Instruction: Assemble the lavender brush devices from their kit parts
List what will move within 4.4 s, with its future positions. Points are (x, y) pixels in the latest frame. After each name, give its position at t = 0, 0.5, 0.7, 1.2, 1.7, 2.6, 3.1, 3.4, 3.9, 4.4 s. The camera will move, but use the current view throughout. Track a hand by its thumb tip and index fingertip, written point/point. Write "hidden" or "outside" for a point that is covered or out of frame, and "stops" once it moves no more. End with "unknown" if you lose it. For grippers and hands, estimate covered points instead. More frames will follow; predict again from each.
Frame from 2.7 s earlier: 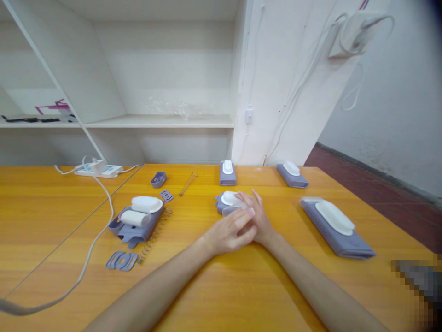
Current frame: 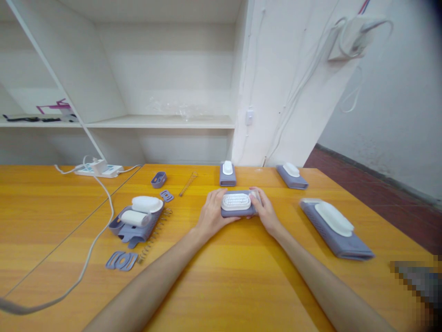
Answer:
lavender brush body with white head: (238, 203) (235, 202) (234, 203) (235, 202) (234, 203) (234, 204) (234, 205) (235, 203) (233, 200) (232, 196)
left hand: (238, 217)/(228, 190) (237, 217)/(224, 188) (237, 218)/(223, 188) (237, 218)/(223, 189) (237, 219)/(223, 189) (236, 220)/(225, 190) (236, 220)/(226, 192) (236, 217)/(226, 191) (233, 212)/(224, 190) (226, 206)/(222, 189)
right hand: (252, 197)/(250, 188) (252, 198)/(250, 186) (251, 198)/(249, 187) (254, 197)/(249, 192) (252, 197)/(247, 191) (251, 198)/(246, 198) (250, 199)/(247, 197) (251, 199)/(251, 200) (249, 201)/(249, 204) (248, 202)/(248, 203)

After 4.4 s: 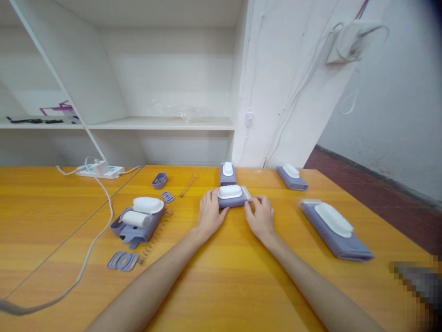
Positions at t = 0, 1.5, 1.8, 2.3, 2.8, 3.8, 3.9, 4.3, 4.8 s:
long metal coil spring: (189, 184) (191, 184) (196, 188) (248, 207) stops
lavender slotted plate: (167, 196) (167, 196) (167, 196) (167, 196) (167, 196) (173, 196) (178, 196) hidden hidden
left hand: (226, 207)/(222, 190) (199, 195)/(195, 191) (200, 193)/(199, 193) (237, 223)/(240, 221) (210, 196)/(210, 191) (203, 195)/(195, 193) (205, 196)/(199, 193) (207, 197)/(203, 197) (211, 201)/(206, 202)
right hand: (248, 203)/(248, 204) (239, 212)/(243, 220) (240, 212)/(243, 220) (242, 208)/(244, 193) (244, 206)/(245, 195) (244, 206)/(246, 187) stops

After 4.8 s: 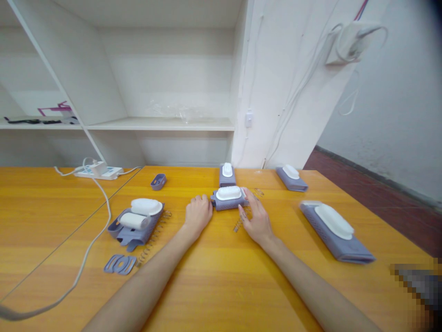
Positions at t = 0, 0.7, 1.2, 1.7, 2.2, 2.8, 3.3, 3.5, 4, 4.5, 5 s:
long metal coil spring: (248, 211) (241, 225) (235, 235) (233, 243) (250, 211) (264, 214) (260, 211) (261, 211) (263, 205) (261, 206) (257, 211)
lavender slotted plate: hidden hidden (211, 226) (215, 234) (230, 206) (229, 205) (230, 207) (228, 206) (232, 212) (234, 215) (230, 209)
left hand: (210, 203)/(205, 203) (218, 209)/(216, 210) (216, 194)/(225, 202) (221, 197)/(233, 202) (236, 209)/(236, 211) (228, 203)/(226, 206) (230, 204)/(221, 205) (228, 202)/(221, 203) (231, 206)/(229, 203) (235, 211)/(235, 206) (235, 212)/(234, 202)
right hand: (242, 207)/(245, 189) (236, 217)/(232, 203) (231, 225)/(228, 215) (226, 229)/(224, 232) (243, 207)/(246, 201) (252, 202)/(244, 197) (244, 202)/(242, 197) (241, 205)/(241, 197) (243, 202)/(241, 204) (239, 204)/(239, 207) (236, 209)/(235, 203)

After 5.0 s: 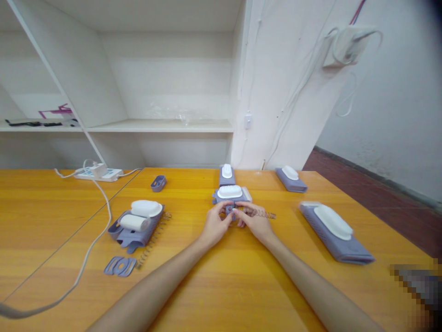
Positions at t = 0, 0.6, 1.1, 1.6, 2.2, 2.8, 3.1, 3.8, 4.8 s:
long metal coil spring: (256, 212) (258, 209) (256, 212) (253, 210) (258, 203) (258, 202) (256, 203) (247, 214) (244, 208)
left hand: (235, 213)/(234, 204) (227, 207)/(227, 203) (230, 207)/(228, 205) (231, 207)/(226, 200) (235, 211)/(230, 201) stops

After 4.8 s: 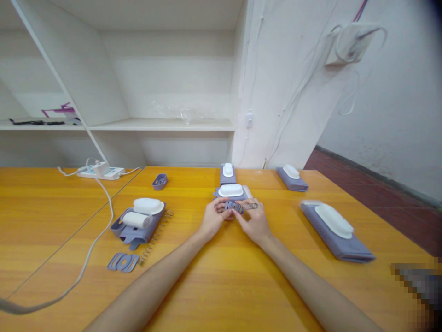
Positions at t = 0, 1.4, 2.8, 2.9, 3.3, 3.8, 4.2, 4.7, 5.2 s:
long metal coil spring: (245, 207) (248, 202) (237, 198) (240, 198) (227, 201) (226, 203) (227, 205) (224, 208) (223, 215)
right hand: (236, 211)/(235, 204) (235, 210)/(236, 205) (233, 212)/(233, 207) (233, 212)/(233, 206) (235, 211)/(233, 206) (237, 208)/(234, 209) (238, 208)/(234, 209) (237, 210)/(234, 211) (236, 212)/(234, 216)

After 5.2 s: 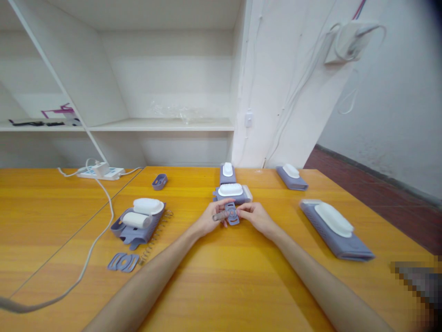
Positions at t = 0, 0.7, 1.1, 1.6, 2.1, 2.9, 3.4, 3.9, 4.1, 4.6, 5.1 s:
long metal coil spring: (222, 215) (223, 210) (227, 204) (227, 198) (232, 197) (228, 206) (229, 200) (233, 211) (233, 196) (232, 205) (233, 211)
right hand: (236, 212)/(234, 215) (237, 212)/(237, 216) (237, 210)/(236, 214) (237, 210)/(236, 213) (237, 210)/(236, 213) (234, 216)/(238, 216) (234, 214)/(239, 216) (238, 214)/(240, 212) (236, 211)/(234, 205) stops

